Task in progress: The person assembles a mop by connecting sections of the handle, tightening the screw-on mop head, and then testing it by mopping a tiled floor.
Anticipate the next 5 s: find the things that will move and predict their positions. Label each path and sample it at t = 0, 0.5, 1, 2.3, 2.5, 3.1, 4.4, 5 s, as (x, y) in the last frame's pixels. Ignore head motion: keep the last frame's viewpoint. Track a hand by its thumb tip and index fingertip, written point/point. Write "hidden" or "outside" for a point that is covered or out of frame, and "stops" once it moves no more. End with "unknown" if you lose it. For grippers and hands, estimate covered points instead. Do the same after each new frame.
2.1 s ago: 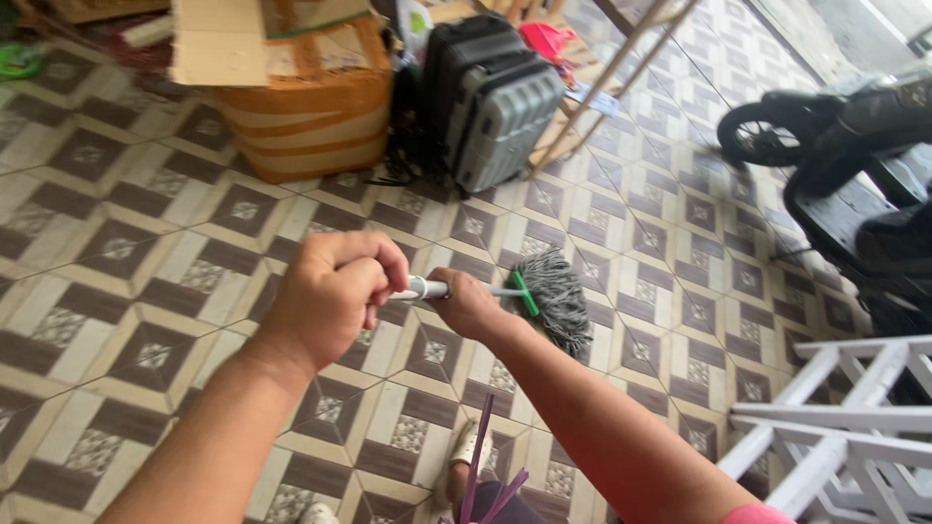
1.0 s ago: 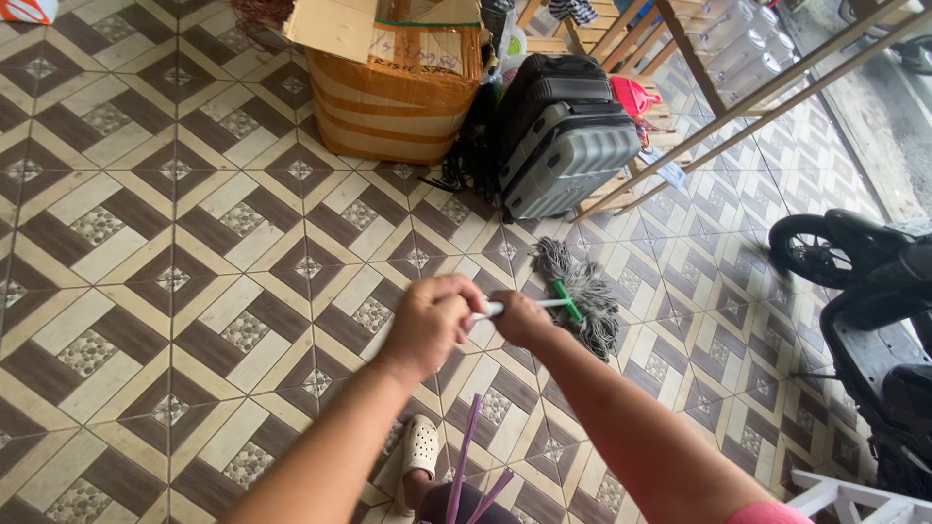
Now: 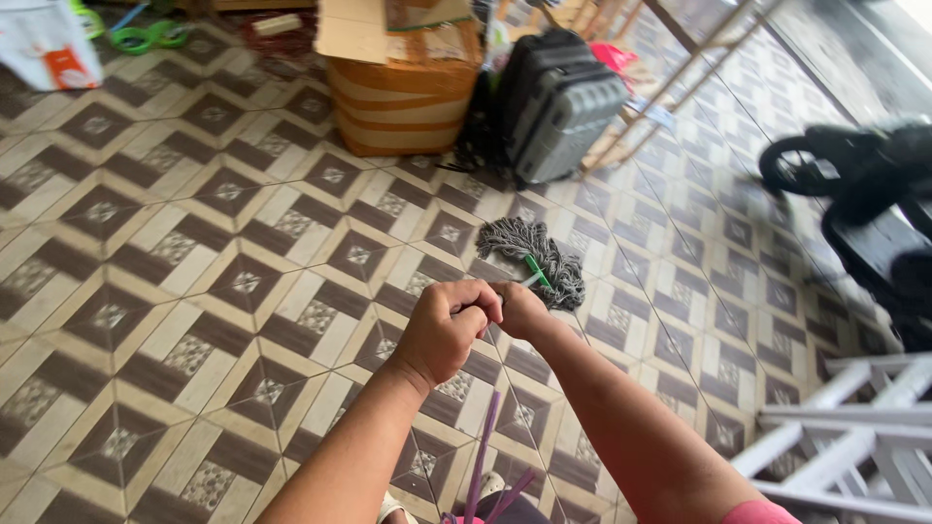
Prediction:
string mop with grey handle and green clamp: (510, 291) (779, 355) outside outside outside (542, 232) outside outside
small water bottle with blue cap: hidden outside hidden hidden outside (772, 290) (328, 192) (322, 153)
left hand: (479, 314)/(495, 321) (907, 389)/(899, 385) outside outside outside (465, 106)/(451, 144) outside outside
right hand: (481, 311)/(477, 290) (735, 345)/(716, 330) (875, 458)/(874, 439) (887, 519)/outside (881, 487)/(894, 484) (736, 254)/(758, 212) (337, 181)/(346, 199) (344, 192)/(359, 181)

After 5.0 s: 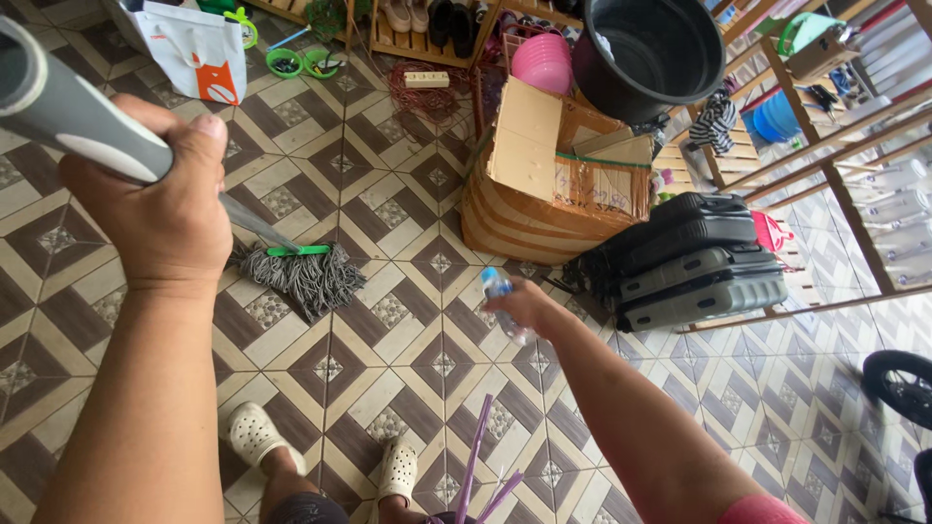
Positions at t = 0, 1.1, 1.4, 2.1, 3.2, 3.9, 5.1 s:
string mop with grey handle and green clamp: (237, 213) outside outside outside (228, 134) (625, 409) outside
small water bottle with blue cap: (505, 303) (264, 149) (344, 147) (283, 110) (294, 208) hidden outside
left hand: (209, 116)/(191, 157) outside outside outside (334, 66)/(336, 64) outside/(806, 496) outside
right hand: (483, 307)/(492, 291) (257, 168)/(271, 138) (336, 170)/(353, 153) (268, 132)/(278, 92) (314, 184)/(327, 161) (672, 462)/(681, 448) outside

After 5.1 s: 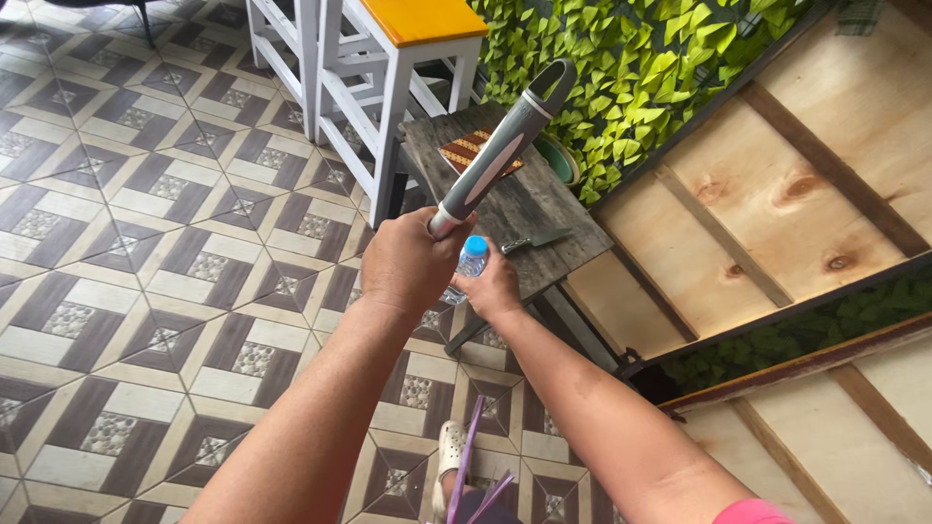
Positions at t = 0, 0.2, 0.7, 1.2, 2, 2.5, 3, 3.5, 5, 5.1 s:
string mop with grey handle and green clamp: (386, 298) (396, 284) (359, 294) (226, 395) outside outside outside outside outside outside
small water bottle with blue cap: (467, 266) (482, 246) (503, 257) (523, 306) (523, 306) hidden hidden hidden hidden hidden
left hand: (471, 217)/(452, 233) (483, 214)/(463, 226) (435, 214)/(419, 228) (298, 303)/(285, 312) outside outside outside outside outside outside
right hand: (443, 274)/(470, 247) (459, 272)/(477, 243) (487, 278)/(500, 256) (394, 344)/(409, 344) unknown

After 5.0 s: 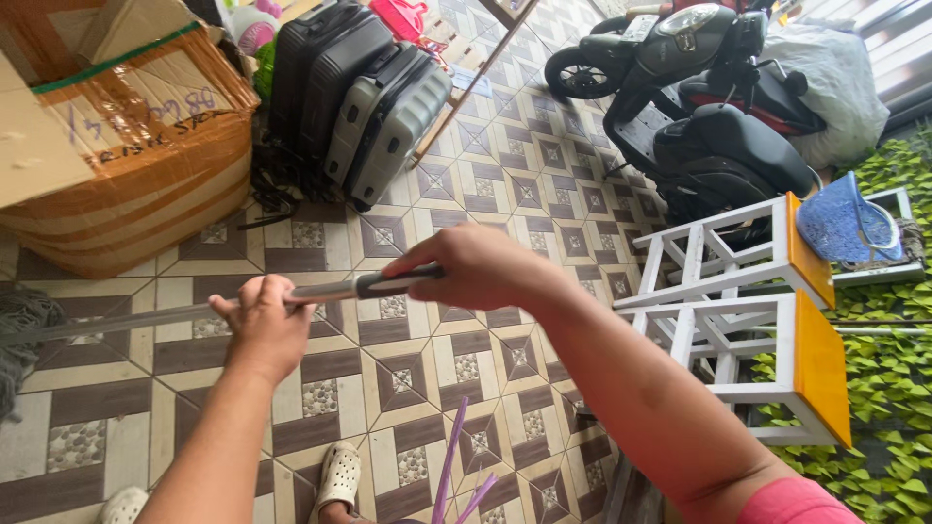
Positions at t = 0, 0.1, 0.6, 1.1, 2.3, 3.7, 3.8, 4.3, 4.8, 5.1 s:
string mop with grey handle and green clamp: (197, 311) (145, 322) outside (215, 296) outside outside outside outside outside outside
left hand: (313, 306)/(293, 289) (267, 323)/(247, 305) (112, 349)/(97, 329) (351, 298)/(329, 279) (157, 256)/(145, 247) (36, 379)/outside (111, 358)/(68, 329) outside outside outside
right hand: (416, 297)/(387, 275) (361, 321)/(326, 299) (176, 359)/(127, 333) (458, 287)/(417, 257) (260, 160)/(279, 168) (155, 336)/(185, 332) (232, 285)/(253, 289) (106, 217)/(141, 234) outside outside

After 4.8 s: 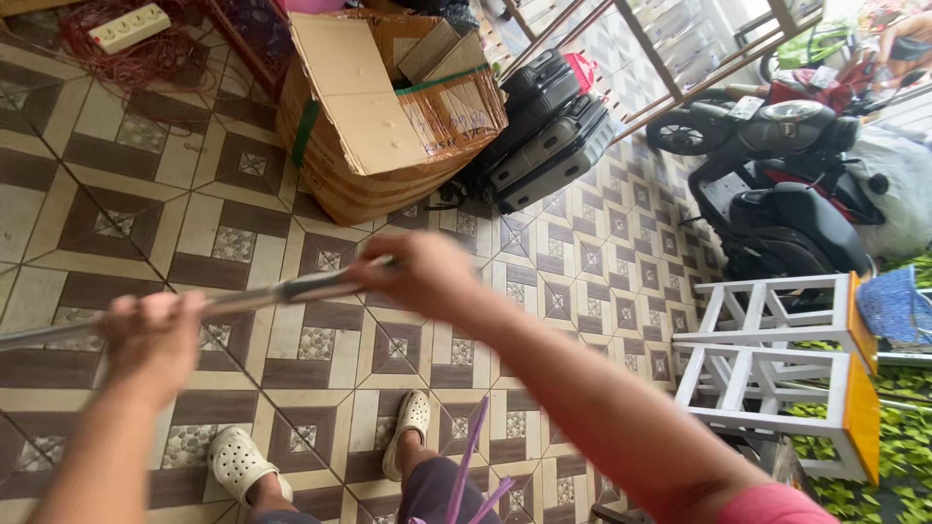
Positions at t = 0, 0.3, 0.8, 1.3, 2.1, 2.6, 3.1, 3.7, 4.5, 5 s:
string mop with grey handle and green clamp: (102, 325) (221, 258) (26, 375) (150, 253) (200, 289) (84, 320) (196, 303) (56, 390) (466, 300) (475, 277)
left hand: (188, 304)/(183, 315) (348, 233)/(315, 222) (17, 333)/(18, 374) (282, 221)/(257, 207) (316, 275)/(298, 253) (172, 318)/(147, 299) (307, 286)/(288, 264) (105, 358)/(97, 366) (509, 291)/(475, 273) (447, 282)/(429, 275)
right hand: (351, 274)/(357, 271) (512, 137)/(516, 148) (164, 371)/(194, 349) (458, 105)/(465, 120) (505, 187)/(506, 189) (356, 216)/(353, 223) (503, 202)/(500, 200) (305, 295)/(311, 291) (710, 244)/(712, 240) (641, 252)/(639, 256)

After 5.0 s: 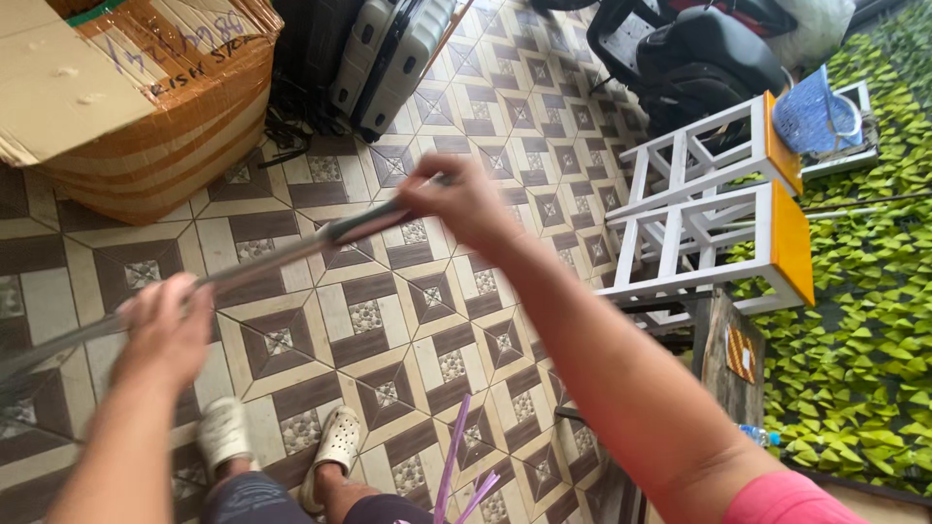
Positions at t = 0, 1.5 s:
string mop with grey handle and green clamp: (182, 294) (245, 260)
left hand: (199, 294)/(188, 287) (295, 269)/(279, 248)
right hand: (391, 185)/(395, 190) (450, 217)/(448, 227)

